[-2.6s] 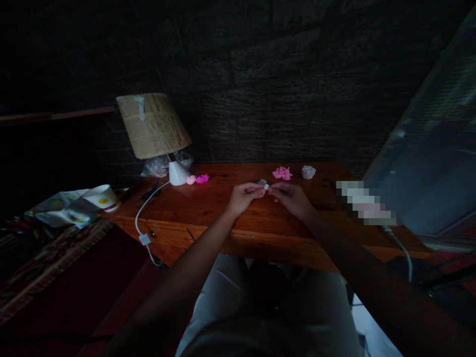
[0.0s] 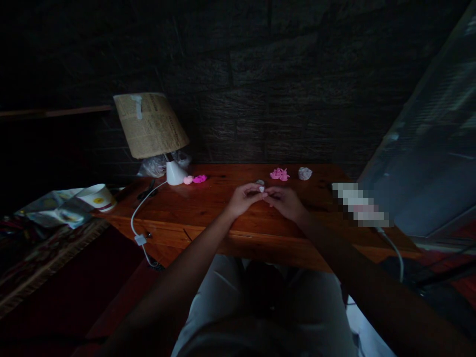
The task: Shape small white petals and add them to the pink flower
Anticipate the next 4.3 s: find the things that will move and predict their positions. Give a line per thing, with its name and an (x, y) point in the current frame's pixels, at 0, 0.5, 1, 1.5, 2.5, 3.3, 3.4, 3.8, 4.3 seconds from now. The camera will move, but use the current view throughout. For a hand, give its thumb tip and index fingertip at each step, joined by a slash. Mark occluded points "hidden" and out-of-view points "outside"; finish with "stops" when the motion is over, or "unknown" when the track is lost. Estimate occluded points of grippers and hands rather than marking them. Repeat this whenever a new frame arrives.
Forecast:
small white petal: (262, 189) (262, 188) (261, 189) (261, 196) (261, 195) (244, 179) (245, 179) (256, 180) (256, 184)
left hand: (267, 197)/(264, 191) (265, 193)/(264, 190) (264, 194)/(265, 190) (263, 196)/(265, 193) (263, 197)/(261, 196) (250, 181)/(244, 181) (251, 181)/(244, 182) (262, 184)/(255, 182) (261, 189)/(253, 186)
right hand: (260, 197)/(259, 198) (260, 198)/(259, 199) (260, 199)/(259, 202) (261, 203)/(260, 204) (262, 203)/(262, 204) (255, 182)/(260, 185) (254, 182)/(257, 182) (266, 184)/(263, 183) (262, 190)/(261, 192)

